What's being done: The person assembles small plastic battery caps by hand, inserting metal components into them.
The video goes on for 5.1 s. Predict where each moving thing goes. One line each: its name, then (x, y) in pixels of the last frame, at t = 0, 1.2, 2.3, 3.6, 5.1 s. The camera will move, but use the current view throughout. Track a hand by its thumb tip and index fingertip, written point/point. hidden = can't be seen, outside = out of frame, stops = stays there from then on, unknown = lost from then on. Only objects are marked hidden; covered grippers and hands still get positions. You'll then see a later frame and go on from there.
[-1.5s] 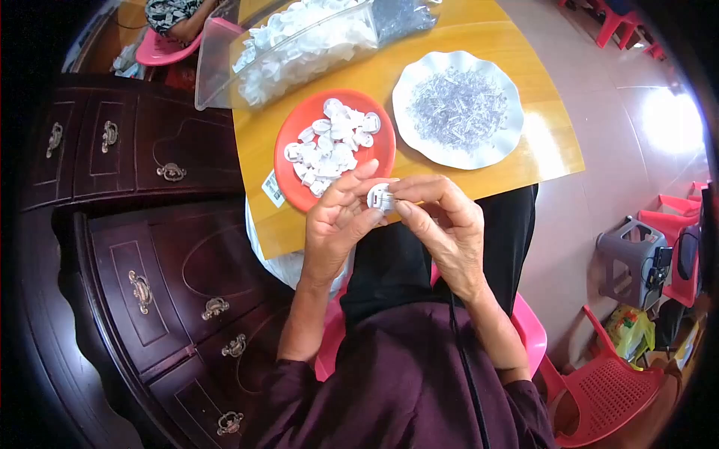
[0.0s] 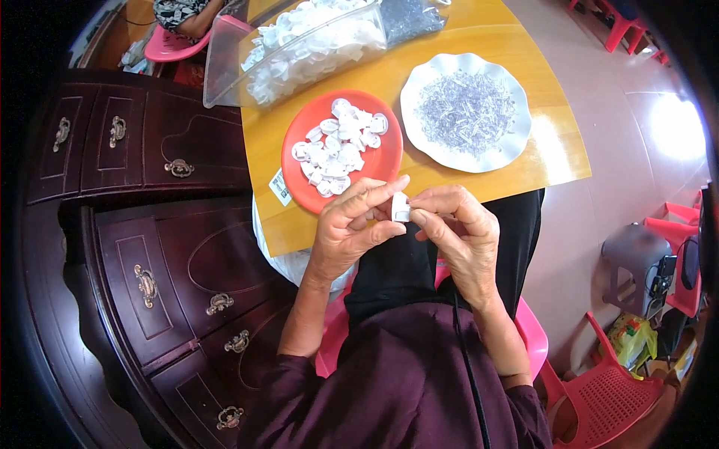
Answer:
white plastic battery cap: (400, 207) (342, 72) hidden hidden hidden
small metal pin: hidden hidden (424, 122) (411, 227) (418, 230)
left hand: (402, 231)/(401, 177) (347, 95)/(345, 64) (420, 124)/(422, 116) (403, 229)/(397, 226) (420, 256)/(421, 229)
right hand: (415, 218)/(418, 207) (437, 187)/(430, 183) unknown

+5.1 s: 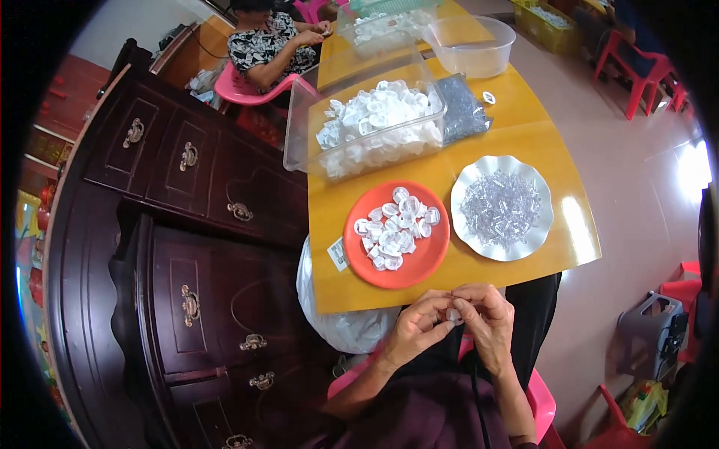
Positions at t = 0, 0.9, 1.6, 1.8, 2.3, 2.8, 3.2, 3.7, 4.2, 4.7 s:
white plastic battery cap: (454, 314) (436, 289) (444, 295) (447, 297) (453, 304) (464, 306) (464, 309) (469, 253) hidden hidden
small metal pin: (454, 305) (449, 297) (454, 304) (457, 304) (463, 307) (473, 309) (470, 311) hidden hidden hidden
left hand: (452, 327)/(455, 305) (431, 298)/(435, 266) (446, 306)/(445, 266) (448, 308)/(448, 268) (450, 319)/(454, 279) (458, 324)/(463, 289) (457, 325)/(463, 294) (467, 266)/(476, 239) (404, 213)/(402, 182) (404, 286)/(410, 271)
right hand: (458, 303)/(460, 297) (455, 303)/(454, 293) (460, 309)/(461, 301) (463, 307)/(463, 301) (469, 311)/(469, 305) (480, 312)/(479, 301) (479, 310)/(477, 310) (494, 322)/(494, 313) (519, 372)/(522, 361) (515, 359)/(518, 350)

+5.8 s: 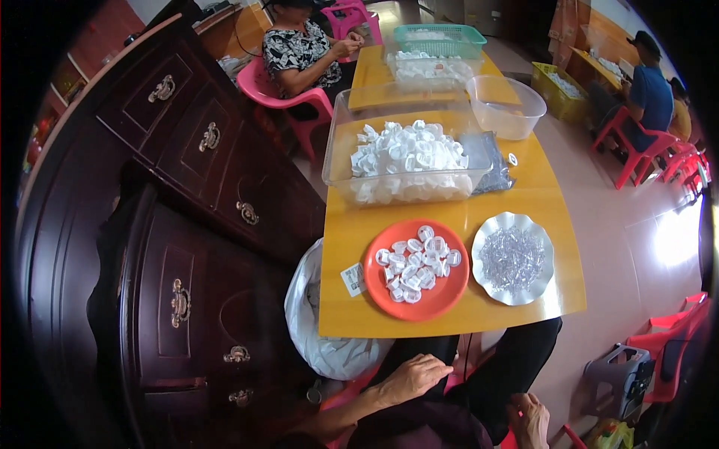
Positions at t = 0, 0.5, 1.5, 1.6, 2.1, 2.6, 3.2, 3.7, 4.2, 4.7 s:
left hand: (438, 378)/(450, 368) (445, 368)/(456, 358) (485, 282)/(504, 236) (491, 280)/(508, 238) (508, 267)/(521, 243) (515, 235)/(517, 220) (521, 244)/(522, 237) (497, 270)/(504, 249) (492, 279)/(503, 254) (510, 269)/(523, 251)
right hand: (512, 405)/(515, 396) (523, 354)/(526, 346) (510, 288)/(524, 258) (507, 283)/(522, 256) (515, 270)/(521, 255) (539, 254)/(542, 243) (525, 250)/(528, 241) (526, 281)/(533, 265) (509, 281)/(520, 262) (521, 268)/(525, 258)

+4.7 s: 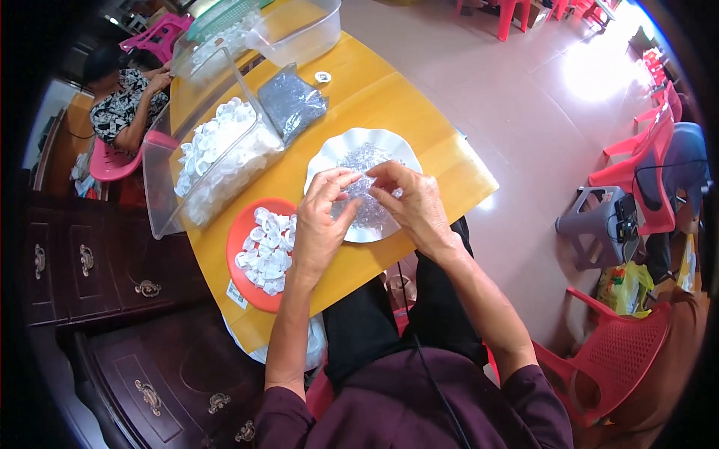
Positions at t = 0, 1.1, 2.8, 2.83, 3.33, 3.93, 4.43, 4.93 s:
white plastic battery cap: hidden hidden (282, 255) (286, 259) (331, 314) (324, 310) (330, 311) (338, 312)
small metal pin: hidden (326, 313) (369, 280) (369, 281) (339, 313) (335, 315) (340, 313) (347, 311)
left hand: (359, 200)/(360, 173) (317, 319)/(316, 310) (295, 254)/(281, 237) (302, 265)/(289, 248) (340, 323)/(328, 302) (332, 320)/(313, 295) (337, 321)/(318, 298) (344, 321)/(332, 303)
right hand: (375, 190)/(374, 176) (330, 317)/(327, 303) (377, 280)/(379, 279) (376, 281)/(378, 280) (344, 317)/(345, 309) (340, 318)/(341, 312) (344, 316)/(346, 311) (354, 314)/(354, 308)

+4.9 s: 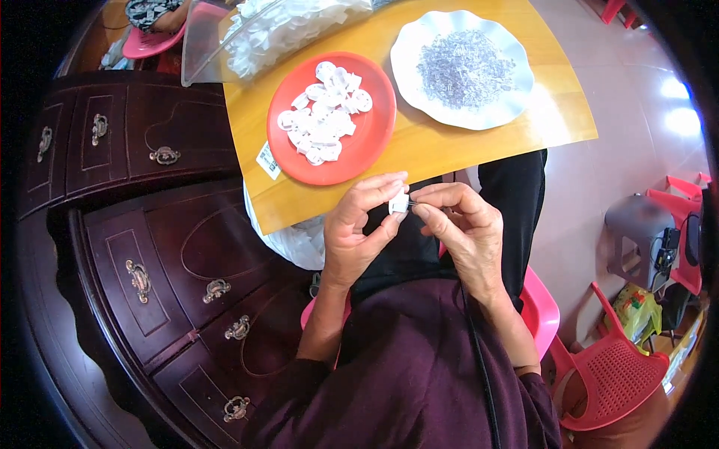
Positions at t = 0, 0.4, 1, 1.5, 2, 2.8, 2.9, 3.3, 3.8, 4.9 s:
white plastic battery cap: (399, 202) (412, 211) (418, 225) (429, 212) outside hidden hidden hidden hidden hidden
small metal pin: (412, 203) (421, 212) (430, 226) (438, 214) hidden hidden hidden hidden hidden hidden
small metal pin: hidden hidden hidden hidden hidden (456, 76) (451, 73) (417, 108) (403, 195) (423, 166)
left hand: (400, 217)/(396, 187) (410, 224)/(412, 197) (412, 246)/(411, 207) (422, 234)/(428, 203) (270, 8)/outside (455, 85)/(449, 69) (451, 82)/(445, 68) (405, 117)/(412, 99) (401, 196)/(396, 144) (360, 117)/(367, 101)
right hand: (421, 209)/(422, 202) (425, 218)/(428, 210) (438, 228)/(438, 223) (443, 218)/(440, 213) (456, 187)/(448, 176) (465, 177)/(455, 172) (464, 178)/(454, 173) (457, 174)/(447, 168) (413, 197)/(416, 185) (435, 170)/(431, 173)

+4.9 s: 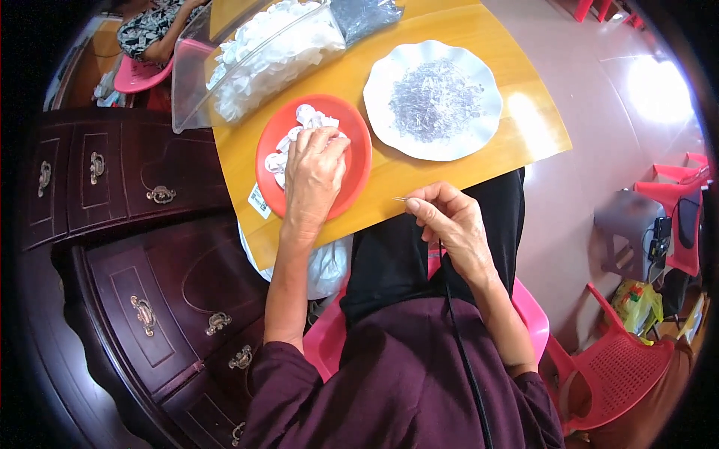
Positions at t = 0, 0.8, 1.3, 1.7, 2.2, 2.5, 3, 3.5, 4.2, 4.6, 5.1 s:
white plastic battery cap: hidden (323, 147) (345, 196) (348, 205) (351, 205) (355, 206) (358, 205) (361, 210) (369, 222) (379, 227) (388, 198)
small metal pin: (401, 199) (395, 202) (370, 204) (362, 213) (363, 213) (369, 214) (377, 213) (379, 216) (384, 223) (391, 225) (397, 198)
left hand: (341, 155)/(346, 139) (326, 153)/(321, 146) (329, 202)/(325, 191) (330, 202)/(330, 194) (337, 203)/(334, 195) (342, 206)/(338, 196) (359, 223)/(349, 191) (364, 227)/(351, 199) (370, 247)/(358, 210) (379, 248)/(371, 221) (385, 214)/(381, 190)
right hand: (411, 202)/(410, 204) (404, 208)/(405, 200) (376, 211)/(379, 198) (369, 222)/(371, 210) (373, 224)/(376, 210) (377, 222)/(380, 209) (384, 219)/(387, 207) (387, 223)/(392, 214) (392, 229)/(392, 219) (398, 225)/(397, 223) (403, 200)/(400, 198)

